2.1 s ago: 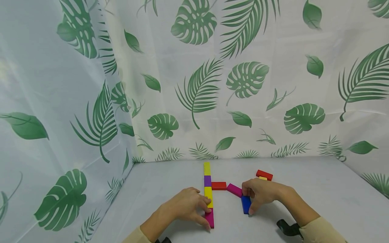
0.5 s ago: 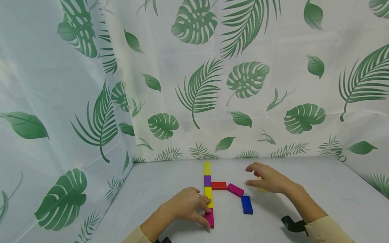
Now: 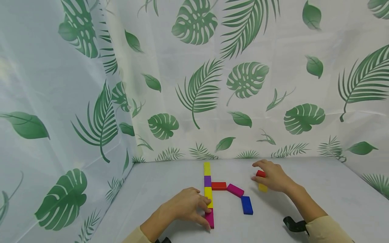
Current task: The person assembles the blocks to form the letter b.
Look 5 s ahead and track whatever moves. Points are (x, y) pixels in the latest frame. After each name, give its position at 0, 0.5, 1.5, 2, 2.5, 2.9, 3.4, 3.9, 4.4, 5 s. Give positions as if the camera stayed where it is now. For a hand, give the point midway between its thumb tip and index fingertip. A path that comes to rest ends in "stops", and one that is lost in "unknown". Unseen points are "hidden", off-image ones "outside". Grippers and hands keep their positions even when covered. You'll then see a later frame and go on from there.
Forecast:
right hand: (257, 172) (262, 171) (264, 176) (266, 175) (269, 175) (272, 177) (272, 176) (272, 173) (267, 171) (261, 173)

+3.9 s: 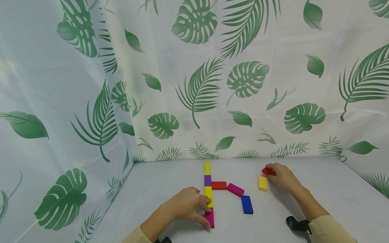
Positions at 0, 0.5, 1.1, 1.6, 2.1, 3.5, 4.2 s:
red rectangular block: (269, 172) (265, 171) (259, 172) (252, 176) (249, 178) (243, 191) (241, 194)
right hand: (272, 172) (268, 170) (262, 172) (254, 176) (251, 176) (244, 189) (242, 193)

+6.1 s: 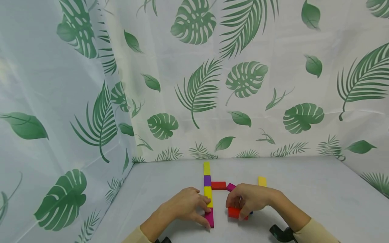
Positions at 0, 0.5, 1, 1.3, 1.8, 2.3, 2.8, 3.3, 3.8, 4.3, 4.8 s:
right hand: (239, 212) (238, 214) (237, 216) (236, 216) (238, 217) (239, 218) (240, 217) (240, 217) (241, 217) (239, 215) (233, 194)

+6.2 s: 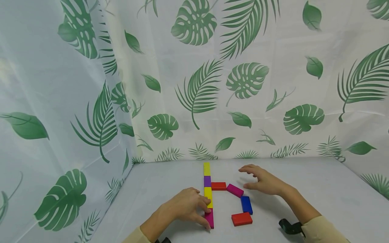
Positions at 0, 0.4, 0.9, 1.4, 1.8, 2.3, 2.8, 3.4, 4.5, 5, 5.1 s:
yellow rectangular block: (262, 183) (262, 183) (262, 183) (262, 183) (262, 185) (260, 186) (260, 185) (255, 183) (240, 184) (236, 185) (235, 185)
right hand: (247, 178) (249, 177) (255, 178) (260, 184) (266, 188) (262, 188) (262, 187) (257, 184) (242, 184) (238, 185) (237, 185)

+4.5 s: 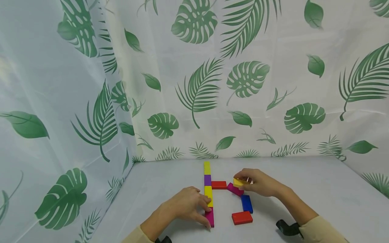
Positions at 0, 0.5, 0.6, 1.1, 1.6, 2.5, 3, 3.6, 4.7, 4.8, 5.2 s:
yellow rectangular block: (241, 184) (236, 184) (235, 184) (231, 187) (227, 189) (224, 200) (222, 204) (220, 209) (222, 215) stops
right hand: (242, 183) (238, 184) (238, 184) (234, 186) (231, 188) (226, 199) (224, 203) (222, 208) (223, 212) stops

